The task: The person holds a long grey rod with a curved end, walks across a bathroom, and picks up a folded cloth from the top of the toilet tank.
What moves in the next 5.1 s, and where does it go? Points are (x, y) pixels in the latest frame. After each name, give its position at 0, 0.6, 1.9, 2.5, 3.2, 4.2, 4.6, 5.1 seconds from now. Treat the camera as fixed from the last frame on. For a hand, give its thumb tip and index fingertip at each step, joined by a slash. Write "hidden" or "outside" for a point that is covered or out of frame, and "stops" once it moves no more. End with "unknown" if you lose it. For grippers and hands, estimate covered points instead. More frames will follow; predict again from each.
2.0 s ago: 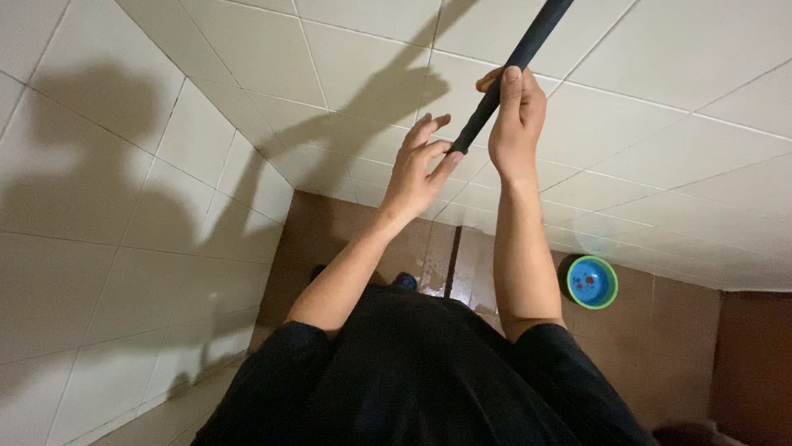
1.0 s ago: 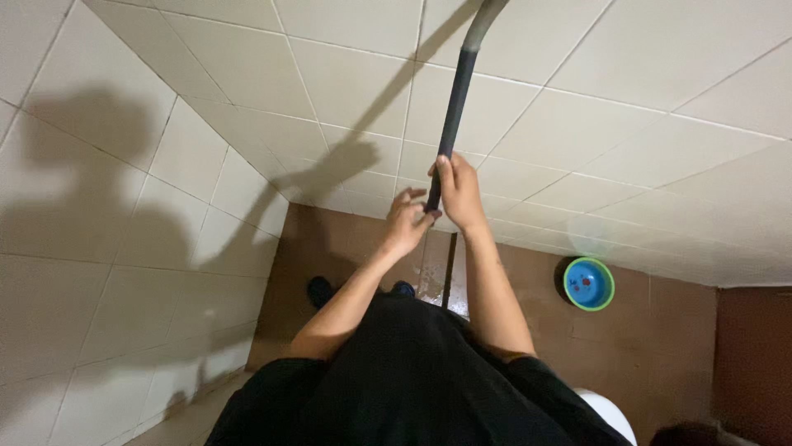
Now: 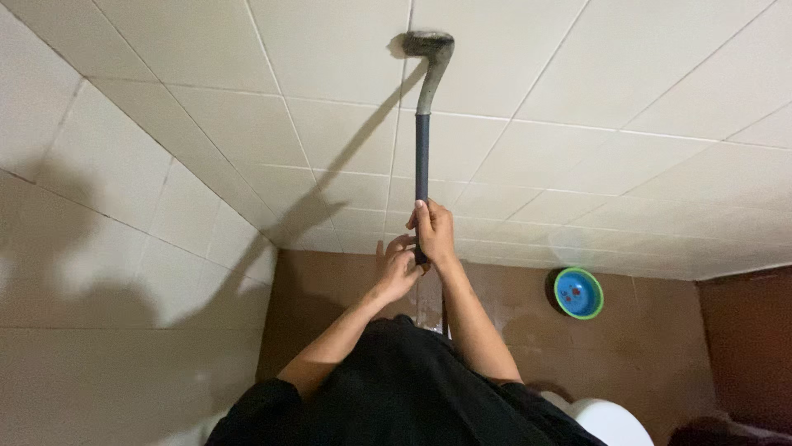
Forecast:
long grey scrub brush with curved head: (422, 146) (433, 34) (441, 77) outside (454, 21) outside (446, 41) (419, 137)
left hand: (424, 270)/(422, 260) (419, 209)/(419, 203) (421, 228)/(428, 233) (467, 214)/(473, 215) (445, 221)/(450, 227) (427, 154)/(430, 168) (421, 201)/(425, 186) (413, 257)/(415, 240)
right hand: (419, 200)/(412, 217) (419, 117)/(404, 143) (429, 147)/(418, 176) (474, 52)/(442, 105) (452, 95)/(430, 138) (458, 6)/(426, 62) (436, 104)/(412, 134) (413, 182)/(400, 186)

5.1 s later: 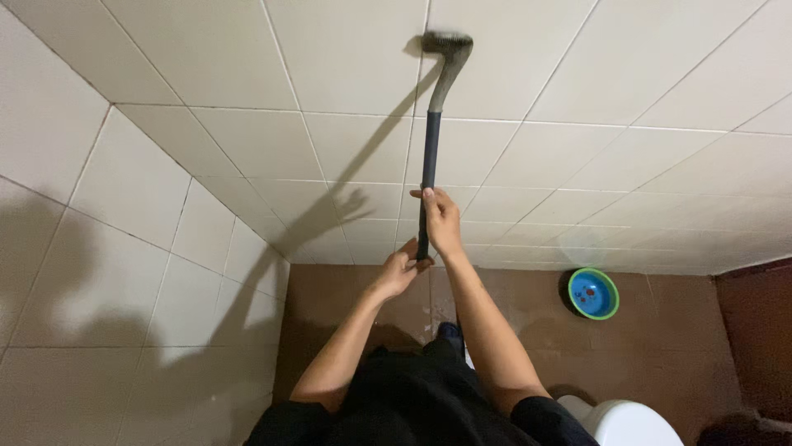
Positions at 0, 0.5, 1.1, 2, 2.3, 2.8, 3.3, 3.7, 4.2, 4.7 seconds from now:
long grey scrub brush with curved head: (431, 145) (409, 203) (405, 174) (403, 134) (400, 167) (403, 205) (411, 202) (423, 179) (437, 135) (449, 79)
left hand: (430, 263)/(431, 247) (412, 303)/(411, 301) (393, 282)/(392, 279) (406, 269)/(411, 270) (411, 285)/(411, 286) (413, 309)/(415, 310) (413, 304)/(416, 306) (418, 289)/(418, 293) (422, 262)/(424, 261) (432, 225)/(436, 227)
right hand: (428, 189)/(414, 194) (403, 236)/(403, 245) (389, 217)/(392, 226) (397, 186)/(395, 198) (396, 210)/(396, 223) (400, 240)/(402, 251) (406, 239)/(405, 249) (416, 219)/(412, 231) (428, 184)/(416, 196) (437, 132)/(426, 151)

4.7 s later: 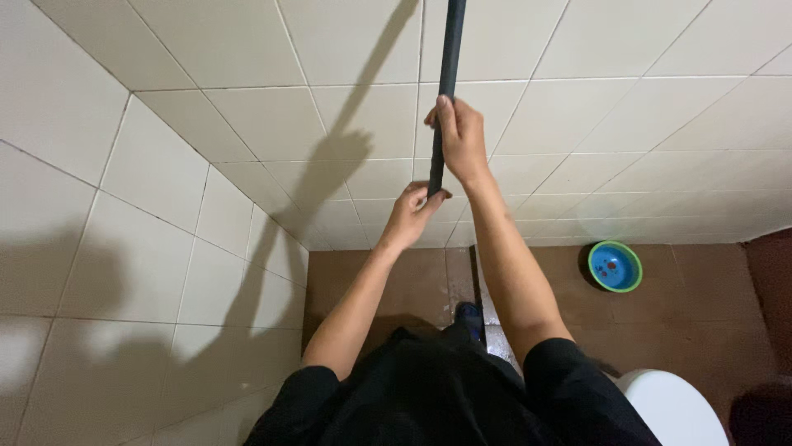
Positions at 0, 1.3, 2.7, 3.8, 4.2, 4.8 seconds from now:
long grey scrub brush with curved head: (452, 43) (410, 175) (419, 143) (442, 91) (429, 146) (422, 196)
left hand: (443, 195)/(447, 197) (414, 274)/(415, 276) (427, 254)/(433, 251) (434, 215)/(440, 213) (436, 252)/(441, 251) (428, 291)/(432, 291)
right hand: (442, 97)/(432, 119) (405, 206)/(405, 221) (421, 182)/(413, 197) (437, 140)/(424, 157) (432, 187)/(424, 198) (421, 229)/(418, 240)

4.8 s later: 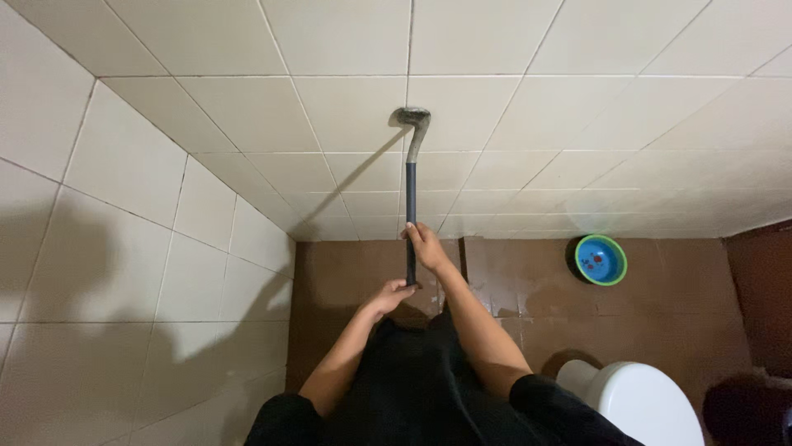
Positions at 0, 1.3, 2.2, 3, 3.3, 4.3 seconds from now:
long grey scrub brush with curved head: (411, 191) (455, 108) (457, 144) (455, 179) (457, 167) (457, 115)
left hand: (415, 288)/(419, 287) (447, 228)/(452, 224) (459, 242)/(461, 241) (466, 268)/(463, 271) (471, 254)/(469, 256) (452, 218)/(451, 217)
right hand: (409, 225)/(406, 236) (456, 155)/(445, 167) (463, 183)/(453, 196) (458, 212)/(451, 218) (462, 198)/(453, 204) (459, 151)/(449, 159)

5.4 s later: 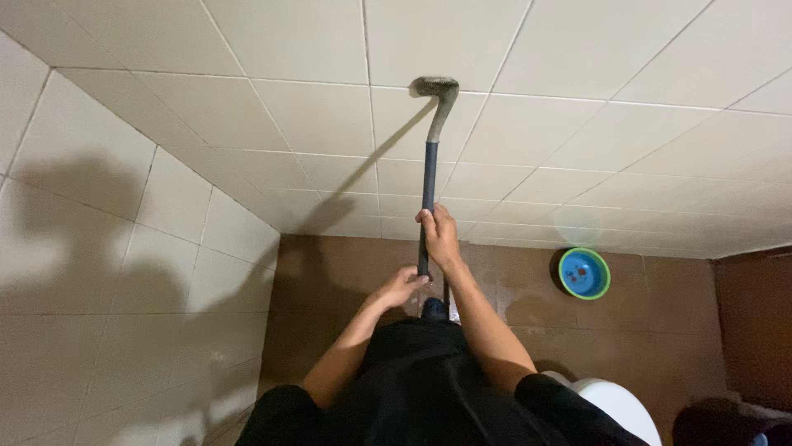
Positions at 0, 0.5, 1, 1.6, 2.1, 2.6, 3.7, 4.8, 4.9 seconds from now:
long grey scrub brush with curved head: (429, 172) (442, 124) (414, 57) (380, 163) (376, 163) (368, 106) (359, 168) (345, 89) (333, 67)
left hand: (428, 278)/(428, 280) (435, 260)/(438, 262) (385, 220)/(394, 223) (373, 259)/(378, 262) (369, 263)/(376, 263) (372, 232)/(379, 230) (376, 265)/(361, 267) (338, 207)/(340, 213) (327, 202)/(332, 204)
right hand: (424, 210)/(420, 218) (437, 176)/(425, 187) (396, 121)/(389, 143) (369, 198)/(372, 211) (362, 198)/(368, 213) (357, 154)/(356, 172) (351, 202)/(352, 217) (332, 140)/(325, 153) (317, 122)/(311, 137)

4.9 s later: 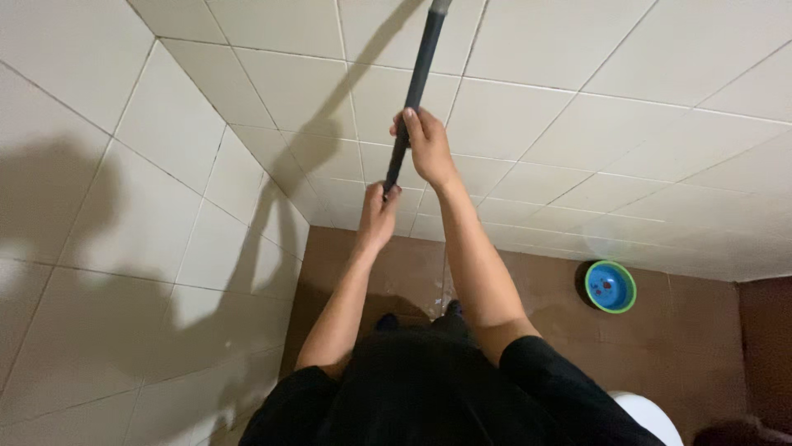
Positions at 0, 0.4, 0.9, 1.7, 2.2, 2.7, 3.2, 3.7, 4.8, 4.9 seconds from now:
long grey scrub brush with curved head: (424, 58) (400, 54) (396, 144) (388, 157) (373, 111) (344, 57) (370, 132) (396, 168) (467, 70) (460, 82)
left hand: (396, 190)/(397, 194) (373, 193)/(380, 195) (405, 251)/(403, 256) (392, 260)/(396, 257) (381, 231)/(385, 230) (363, 193)/(370, 192) (391, 241)/(397, 247) (407, 269)/(405, 274) (434, 210)/(437, 213) (432, 217)/(434, 220)
right hand: (408, 109)/(397, 124) (387, 107)/(377, 121) (394, 179)/(390, 187) (384, 190)/(383, 192) (370, 152)/(367, 152) (337, 101)/(342, 112) (369, 167)/(372, 179) (395, 198)/(390, 206) (457, 114)/(440, 122) (452, 127)/(436, 136)

